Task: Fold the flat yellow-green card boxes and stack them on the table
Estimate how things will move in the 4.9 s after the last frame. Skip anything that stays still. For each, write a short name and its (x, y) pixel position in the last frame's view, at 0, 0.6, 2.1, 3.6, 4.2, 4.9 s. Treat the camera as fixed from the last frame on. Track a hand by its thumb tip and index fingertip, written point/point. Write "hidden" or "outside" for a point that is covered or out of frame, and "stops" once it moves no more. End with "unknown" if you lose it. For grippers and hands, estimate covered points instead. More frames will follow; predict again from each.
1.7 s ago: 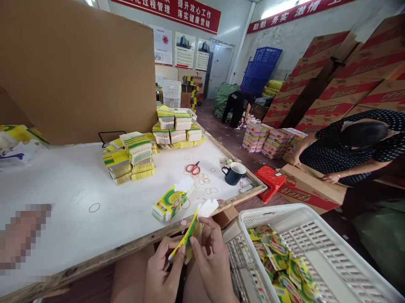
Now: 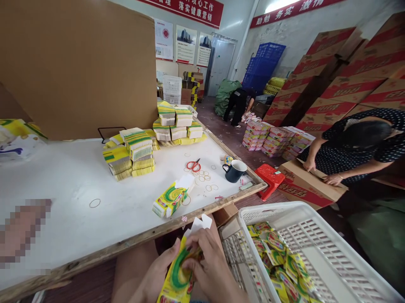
yellow-green card box: (182, 269) (180, 268) (193, 271) (261, 241) (268, 258) (268, 258)
yellow-green card box: hidden hidden hidden (172, 196) (174, 198) (175, 212)
left hand: (185, 238)/(193, 253) (189, 243)/(191, 247) (192, 261)/(192, 234) (165, 204)/(161, 195) (166, 205)/(164, 200) (172, 217)/(173, 215)
right hand: (196, 262)/(187, 251) (189, 258)/(190, 255) (204, 241)/(194, 235) (248, 229)/(246, 228) (199, 227)/(195, 229) (189, 225)/(188, 207)

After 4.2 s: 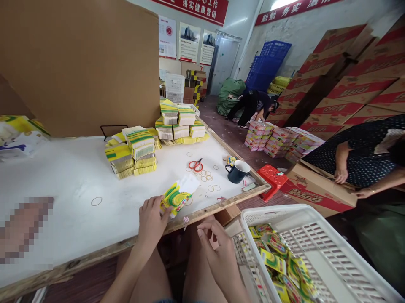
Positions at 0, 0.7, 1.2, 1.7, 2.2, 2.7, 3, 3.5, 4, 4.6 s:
yellow-green card box: (175, 198) (177, 213) (174, 210) (171, 240) (177, 231) (183, 251) (188, 260) (186, 256) (188, 258) (268, 240)
yellow-green card box: hidden hidden hidden hidden hidden (167, 215) (167, 215) (167, 215) (167, 215) (174, 210)
left hand: (167, 205)/(165, 199) (174, 218)/(175, 215) (170, 218)/(170, 213) (171, 219)/(177, 223) (175, 221)/(171, 209) (179, 242)/(179, 221) (184, 252)/(182, 222) (183, 245)/(187, 223) (187, 244)/(188, 223) (173, 214)/(167, 201)
right hand: (201, 229)/(197, 231) (191, 227)/(191, 208) (180, 208)/(183, 199) (175, 216)/(179, 211) (188, 221)/(185, 221) (193, 234)/(188, 223) (197, 229)/(190, 233) (193, 240)/(188, 224) (197, 234)/(192, 223) (256, 225)/(255, 218)

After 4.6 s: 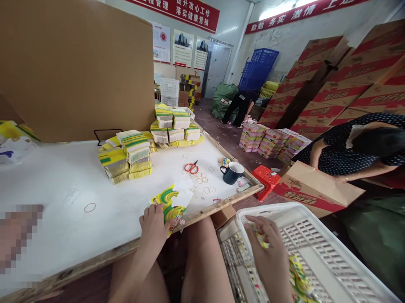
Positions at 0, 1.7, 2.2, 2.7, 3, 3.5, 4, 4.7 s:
yellow-green card box: (171, 214) (183, 240) (188, 245) (189, 259) (192, 265) (193, 265) (187, 258) (187, 259)
left hand: (170, 218)/(164, 205) (182, 231)/(187, 231) (182, 237)/(175, 215) (186, 252)/(186, 228) (188, 260)/(188, 240) (188, 253)/(189, 228) (186, 248)/(188, 225) (186, 244)/(185, 223)
right hand: (249, 224)/(248, 218) (193, 231)/(190, 228) unknown

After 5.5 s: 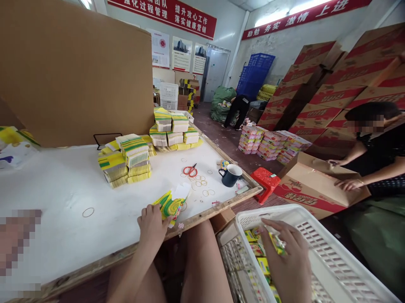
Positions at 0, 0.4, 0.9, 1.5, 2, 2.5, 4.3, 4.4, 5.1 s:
yellow-green card box: (275, 240) (271, 268) stops
yellow-green card box: (170, 207) (169, 206) (171, 204) (175, 209) (172, 212) (168, 216) (173, 262) (176, 263) (176, 253)
left hand: (168, 214)/(163, 205) (163, 214)/(162, 209) (167, 212)/(161, 207) (170, 211)/(169, 210) (169, 215)/(172, 214) (161, 211)/(163, 208) (170, 246)/(171, 225) (172, 247)/(173, 226) (175, 243)/(178, 220)
right hand: (261, 227)/(261, 222) (209, 227)/(204, 224) (202, 230)/(196, 229) (198, 233)/(194, 219) (180, 218)/(176, 206) (172, 207)/(175, 199) (186, 229)/(180, 234) (187, 228)/(180, 232) (184, 235)/(183, 220)

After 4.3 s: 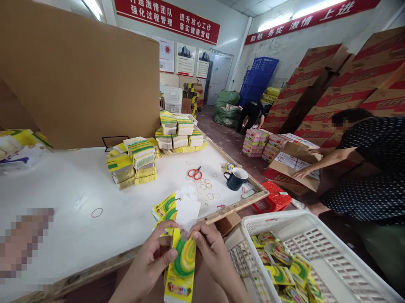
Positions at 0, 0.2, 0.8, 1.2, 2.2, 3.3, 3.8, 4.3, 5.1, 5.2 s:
yellow-green card box: (182, 263) (184, 265) (184, 255) (186, 260) hidden hidden hidden hidden hidden hidden
yellow-green card box: (167, 219) (167, 219) (167, 219) (167, 219) (177, 224) (185, 248) (188, 246) (189, 268) (186, 263) (188, 263)
left hand: (178, 247)/(179, 226) (180, 248)/(180, 228) (183, 245)/(185, 222) (184, 244)/(184, 218) (174, 222)/(167, 218) (186, 238)/(191, 235) (184, 243)/(175, 220) (185, 259)/(181, 232) (186, 254)/(187, 232) (186, 253)/(184, 230)
right hand: (194, 231)/(187, 236) (195, 230)/(188, 234) (191, 238)/(190, 222) (197, 232)/(193, 225) (201, 230)/(195, 228) unknown

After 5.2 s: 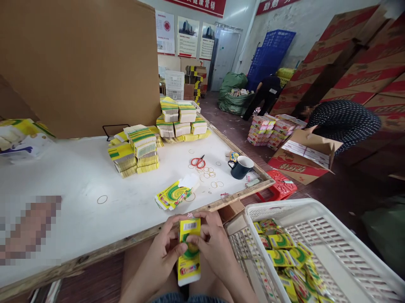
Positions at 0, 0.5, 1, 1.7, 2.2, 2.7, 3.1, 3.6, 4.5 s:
yellow-green card box: (189, 251) (262, 220) (278, 242) stops
yellow-green card box: (174, 195) (179, 192) (172, 194) (172, 206) (171, 212) (173, 229) (172, 225) (172, 232) (179, 226)
left hand: (188, 241)/(186, 218) (183, 201)/(175, 187) (169, 198)/(170, 197) (173, 210)/(174, 215) (171, 210)/(165, 201) (176, 210)/(182, 208) (167, 202)/(162, 193) (184, 222)/(188, 215) (178, 218)/(180, 215)
right hand: (193, 235)/(193, 219) (247, 215)/(252, 209) (216, 216)/(213, 213) (180, 217)/(180, 200) (178, 203)/(181, 197) (179, 207)/(183, 203) (181, 206)/(185, 202) (181, 214)/(183, 212) (189, 213)/(186, 221)

